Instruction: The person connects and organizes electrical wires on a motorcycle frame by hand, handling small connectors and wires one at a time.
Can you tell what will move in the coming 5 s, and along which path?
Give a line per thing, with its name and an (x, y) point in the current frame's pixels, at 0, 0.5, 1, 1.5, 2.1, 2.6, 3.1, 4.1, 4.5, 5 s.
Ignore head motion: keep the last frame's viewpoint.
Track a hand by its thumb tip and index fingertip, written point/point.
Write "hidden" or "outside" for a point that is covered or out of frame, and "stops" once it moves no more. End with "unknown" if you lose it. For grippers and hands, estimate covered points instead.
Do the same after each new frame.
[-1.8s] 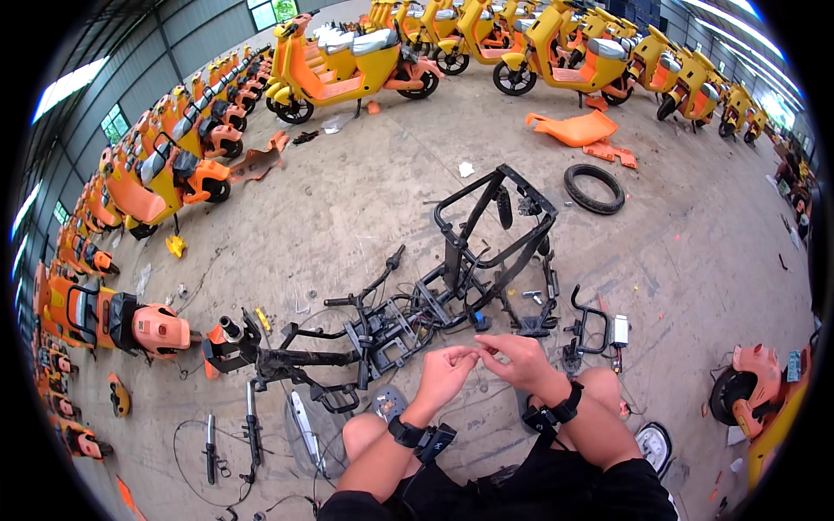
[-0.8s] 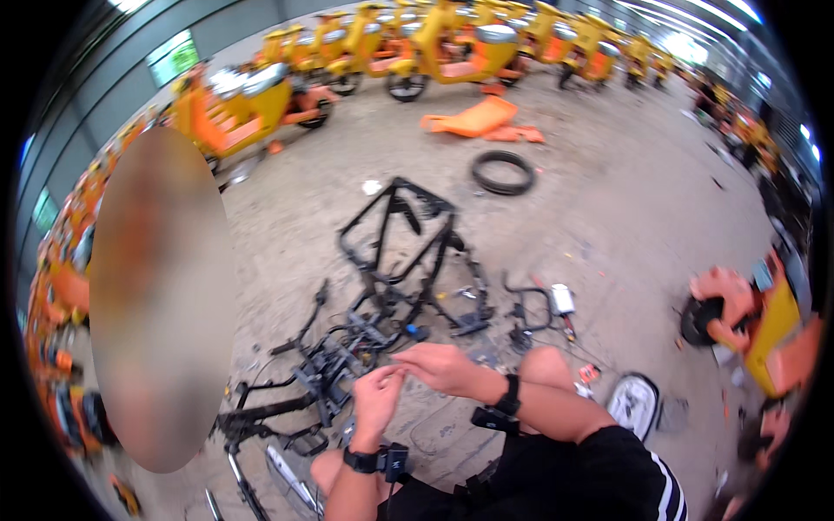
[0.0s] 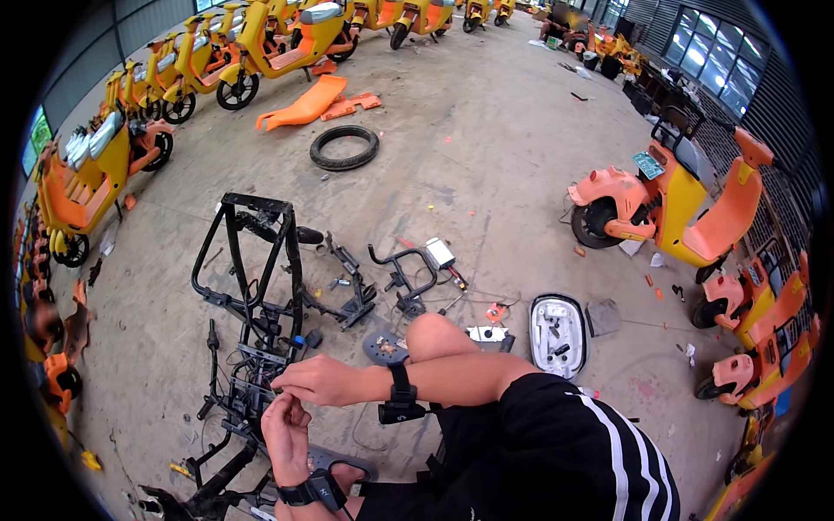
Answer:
left hand: (283, 396)/(290, 399) (288, 396)/(294, 396) (290, 396)/(297, 394) (290, 398)/(297, 395) (292, 402)/(297, 400) (290, 406)/(294, 406) stops

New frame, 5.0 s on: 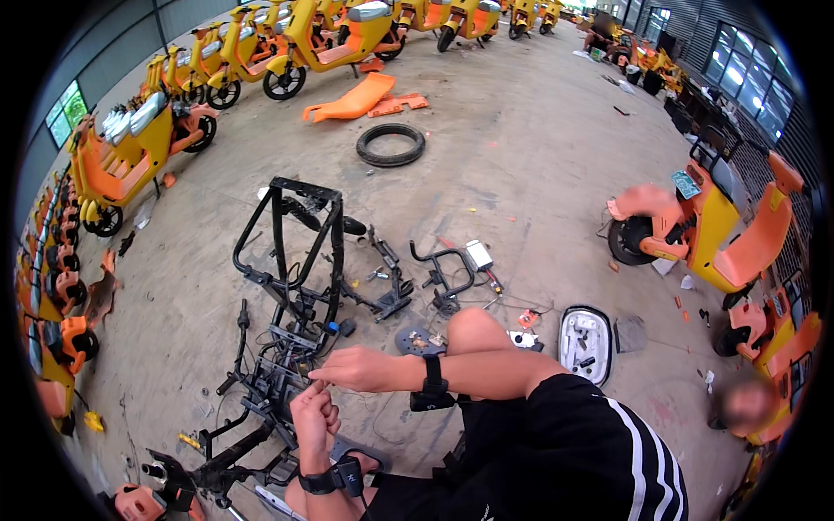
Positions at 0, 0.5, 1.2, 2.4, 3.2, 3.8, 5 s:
left hand: (325, 394)/(331, 381) (334, 396)/(339, 377) (337, 390)/(334, 368) (340, 397)/(339, 368) (341, 396)/(351, 375) (331, 387)/(337, 377) (312, 379)/(317, 376)
right hand: (335, 382)/(315, 375) (333, 380)/(319, 373) (335, 376)/(320, 369) (339, 378)/(329, 371) (343, 381)/(336, 376) (334, 381)/(326, 377) (324, 381)/(319, 373)

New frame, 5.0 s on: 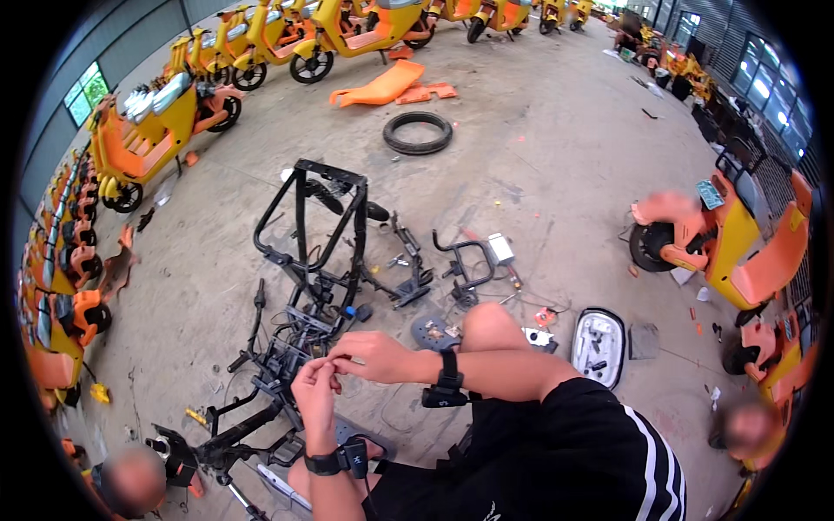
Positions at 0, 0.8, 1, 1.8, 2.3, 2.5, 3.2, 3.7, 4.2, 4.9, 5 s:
left hand: (322, 363)/(327, 361) (326, 359)/(332, 355) (325, 359)/(331, 355) (327, 362)/(336, 360) (326, 362)/(337, 364) (338, 362)/(343, 352) (332, 365)/(334, 350) (337, 366)/(342, 352) (335, 362)/(337, 353) (332, 358)/(331, 358) (333, 359)/(332, 359)

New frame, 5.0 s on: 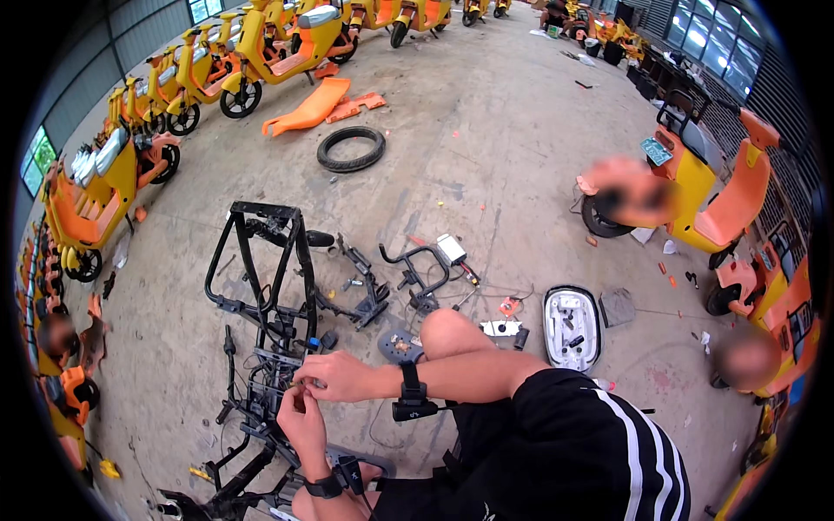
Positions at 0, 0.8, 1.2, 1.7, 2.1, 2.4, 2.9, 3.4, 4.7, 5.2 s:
left hand: (307, 390)/(306, 390) (318, 401)/(317, 397) (314, 402)/(311, 399) (315, 397)/(315, 397) (307, 392)/(315, 389) (308, 388)/(317, 384) (307, 385)/(311, 375) (307, 388)/(311, 373) (310, 402)/(307, 388) (302, 404)/(309, 394)
right hand: (313, 388)/(303, 379) (324, 399)/(306, 390) (319, 400)/(307, 392) (315, 391)/(308, 385) (311, 389)/(303, 381) (312, 385)/(303, 376) (309, 380)/(296, 375) (304, 376)/(293, 365) (308, 390)/(296, 384) (311, 388)/(303, 388)

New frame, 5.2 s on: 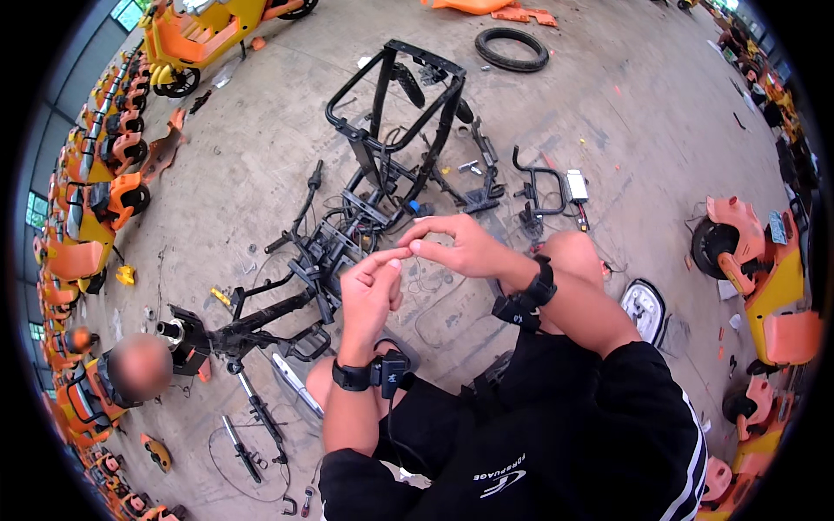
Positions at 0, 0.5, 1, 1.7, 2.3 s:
right hand: (417, 246)/(407, 243) (414, 255)/(413, 260) (413, 249)/(417, 240) (413, 256)/(413, 248) (415, 266)/(422, 257)

